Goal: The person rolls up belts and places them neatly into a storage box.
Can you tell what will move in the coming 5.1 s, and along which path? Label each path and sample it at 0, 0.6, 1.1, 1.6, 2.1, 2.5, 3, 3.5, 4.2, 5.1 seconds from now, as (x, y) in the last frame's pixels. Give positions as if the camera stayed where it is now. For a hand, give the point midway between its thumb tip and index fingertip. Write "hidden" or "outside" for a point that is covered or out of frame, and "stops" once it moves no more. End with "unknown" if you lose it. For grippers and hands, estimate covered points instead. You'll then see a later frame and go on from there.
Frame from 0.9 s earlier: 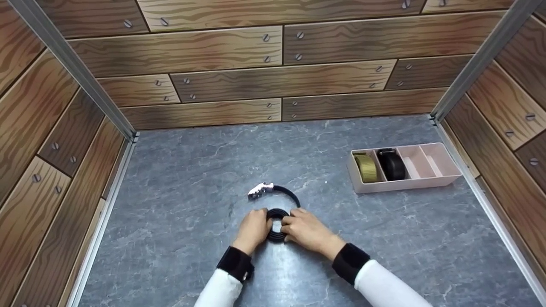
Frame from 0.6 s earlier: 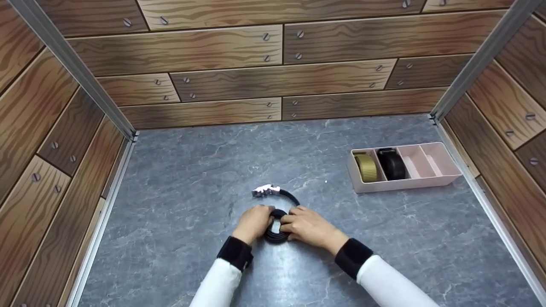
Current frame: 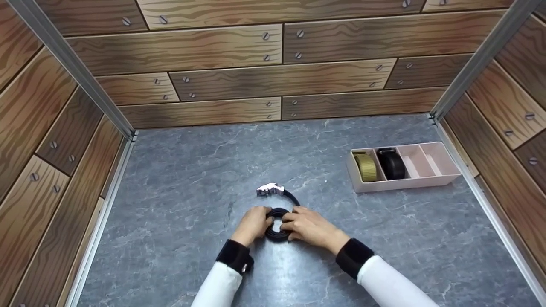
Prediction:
black belt with silver buckle: (278, 222) (280, 221) (280, 222) (284, 221) (285, 223) (285, 224) (285, 226) (286, 226) (286, 220) (313, 207)
left hand: (281, 219) (280, 221) (279, 220) (281, 219) (286, 216) (285, 213) (287, 214) (286, 217) (290, 207) (310, 207)
right hand: (291, 237) (292, 237) (294, 228) (303, 220) (295, 218) (298, 220) (296, 220) (292, 218) (297, 213) (321, 204)

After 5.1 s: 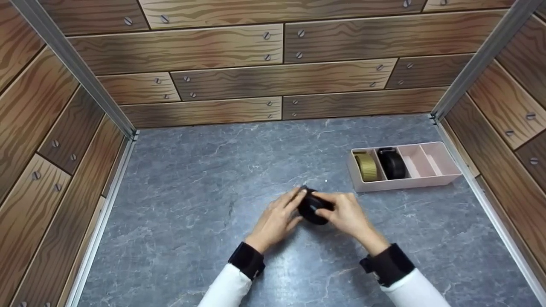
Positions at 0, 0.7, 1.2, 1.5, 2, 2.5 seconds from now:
black belt with silver buckle: (314, 206) (390, 163) (422, 154) (417, 159) (413, 160) (413, 159)
left hand: (310, 206) (295, 218) (293, 222) stops
right hand: (322, 204) (402, 165) (431, 153) (425, 157) (420, 159) (420, 162)

